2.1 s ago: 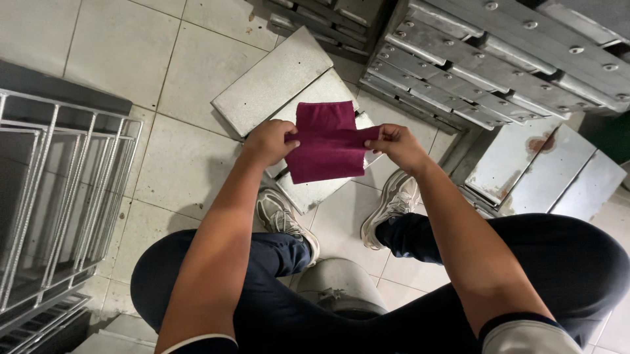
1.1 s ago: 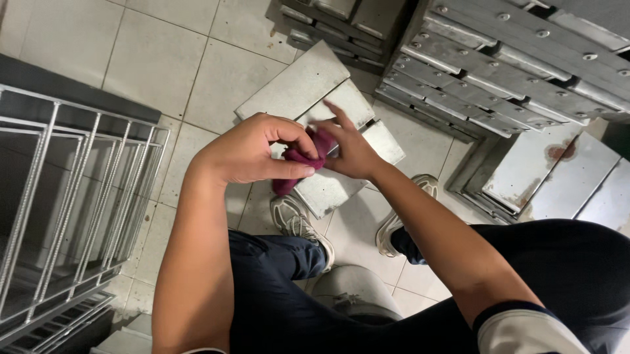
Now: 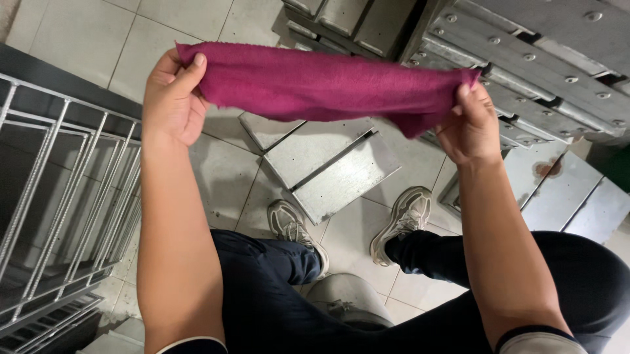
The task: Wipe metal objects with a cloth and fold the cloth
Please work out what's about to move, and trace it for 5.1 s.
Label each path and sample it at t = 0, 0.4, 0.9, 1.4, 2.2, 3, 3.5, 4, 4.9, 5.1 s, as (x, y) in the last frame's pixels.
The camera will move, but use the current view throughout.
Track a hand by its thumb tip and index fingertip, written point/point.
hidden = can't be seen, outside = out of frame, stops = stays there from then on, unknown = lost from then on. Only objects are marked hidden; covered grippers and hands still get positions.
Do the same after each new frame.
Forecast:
magenta cloth: (325, 87) (357, 114) (355, 131) (339, 122) (340, 88) (350, 94) (346, 84) (351, 42) (347, 117) (338, 109)
left hand: (206, 63)/(200, 60) (320, 99)/(318, 102) (357, 125)/(355, 109) (331, 117)/(333, 114) (288, 94)/(283, 88) (308, 117)/(312, 111) (294, 80)/(299, 76) (265, 47)/(272, 40) (300, 130)/(302, 124) (299, 149)/(301, 143)
right hand: (458, 94)/(453, 92) (390, 107)/(388, 111) (367, 131)/(364, 109) (362, 139)/(362, 110) (391, 108)/(393, 105) (401, 112)/(397, 105) (415, 80)/(420, 74) (433, 38)/(433, 38) (396, 124)/(394, 120) (396, 144)/(395, 140)

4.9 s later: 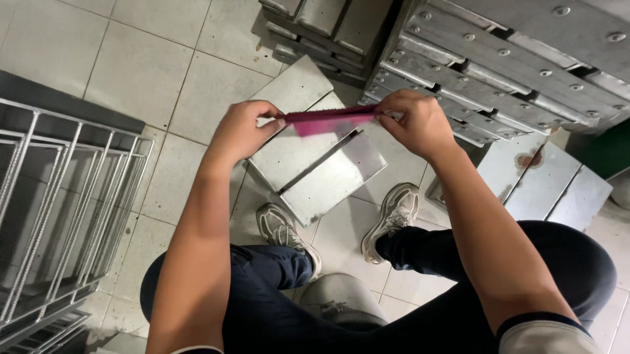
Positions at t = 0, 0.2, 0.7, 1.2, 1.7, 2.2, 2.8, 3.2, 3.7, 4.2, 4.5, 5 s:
magenta cloth: (330, 120) (320, 112) (329, 185) (327, 156) (331, 172) (320, 170) (311, 156) (279, 101) (299, 75) (302, 110) (278, 77) (306, 78)
left hand: (282, 135)/(284, 129) (283, 154)/(285, 148) (299, 169)/(296, 163) (293, 148)/(293, 142) (295, 193)/(300, 185) (295, 184)/(297, 173) (289, 160)/(289, 162) (293, 161)/(298, 168) (297, 164)/(302, 170) (297, 165)/(303, 168) (305, 171)/(309, 168) (304, 173)/(309, 172)
right hand: (379, 125)/(376, 120) (380, 145)/(379, 140) (366, 166)/(368, 158) (360, 136)/(360, 127) (366, 185)/(362, 182) (334, 188)/(323, 177) (310, 191)/(304, 170) (267, 137)/(270, 111) (283, 107)/(289, 79) (295, 136)/(291, 113) (266, 108)/(267, 83) (284, 110)/(291, 84)

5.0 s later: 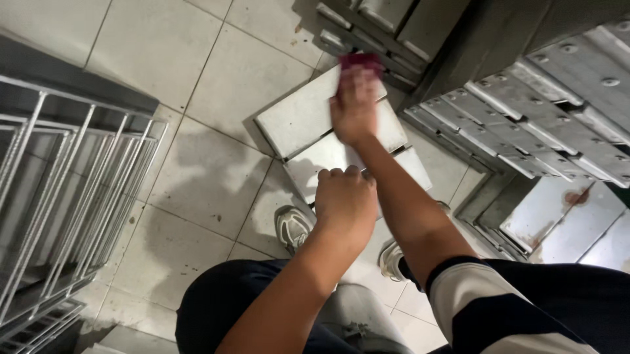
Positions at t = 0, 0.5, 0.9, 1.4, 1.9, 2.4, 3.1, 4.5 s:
magenta cloth: (360, 75) (383, 127) (378, 128) (376, 142) (428, 146) (587, 183) (559, 151) (493, 179)
left hand: (361, 197)/(363, 192) (358, 192)/(357, 191) (345, 185)/(342, 186) (348, 184)/(344, 183) (457, 170)/(406, 126) (545, 211)/(550, 160) (454, 166)/(468, 138) (535, 180)/(527, 154)
right hand: (328, 108)/(341, 79) (356, 162)/(370, 130) (362, 153)/(375, 144) (369, 119)/(378, 118) (450, 154)/(449, 154) outside outside/(628, 138) (603, 136)/(600, 127)

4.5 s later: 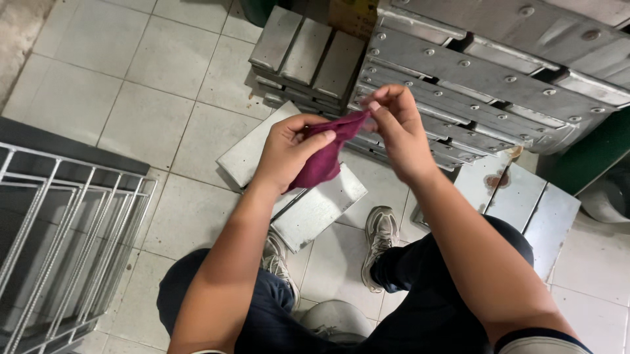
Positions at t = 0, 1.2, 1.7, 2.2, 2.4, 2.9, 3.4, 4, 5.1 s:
magenta cloth: (323, 149) (330, 108) (339, 127) (322, 150) (324, 148) (314, 131) (307, 153) (323, 133) (320, 110)
left hand: (337, 142)/(333, 130) (208, 90)/(193, 67) (270, 109)/(242, 77) (320, 133)/(306, 99) (324, 133)/(313, 99) (314, 127)/(306, 99) (302, 128)/(299, 87) (277, 112)/(289, 90) (276, 110)/(262, 72)
right hand: (376, 112)/(376, 108) (461, 77)/(460, 81) (408, 103)/(404, 98) (334, 138)/(327, 118) (333, 143)/(329, 119) (345, 138)/(338, 109) (333, 156)/(333, 150) (364, 116)/(364, 113) (373, 110)/(371, 102)

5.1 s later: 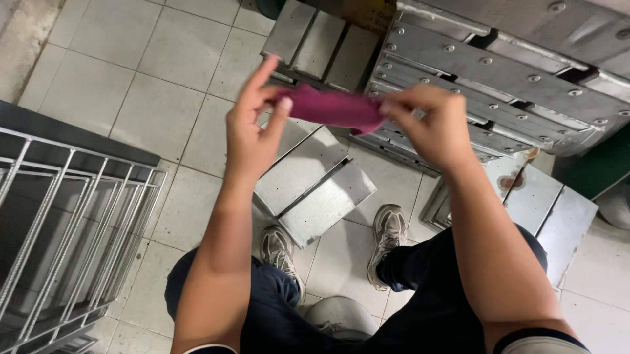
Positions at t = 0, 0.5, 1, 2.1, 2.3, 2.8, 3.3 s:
magenta cloth: (333, 107) (348, 120) (327, 138) (347, 117) (384, 88) (349, 144) (341, 139)
left hand: (288, 106)/(274, 67) (283, 103)/(276, 65) (276, 100)/(267, 77) (319, 123)/(276, 76) (327, 133)/(284, 67) (320, 160)/(318, 101) (290, 133)/(285, 81)
right hand: (387, 108)/(385, 100) (414, 93)/(406, 68) (358, 139)/(349, 125) (386, 124)/(380, 109) (408, 112)/(413, 96) (404, 111)/(413, 110) (399, 121)/(406, 112)

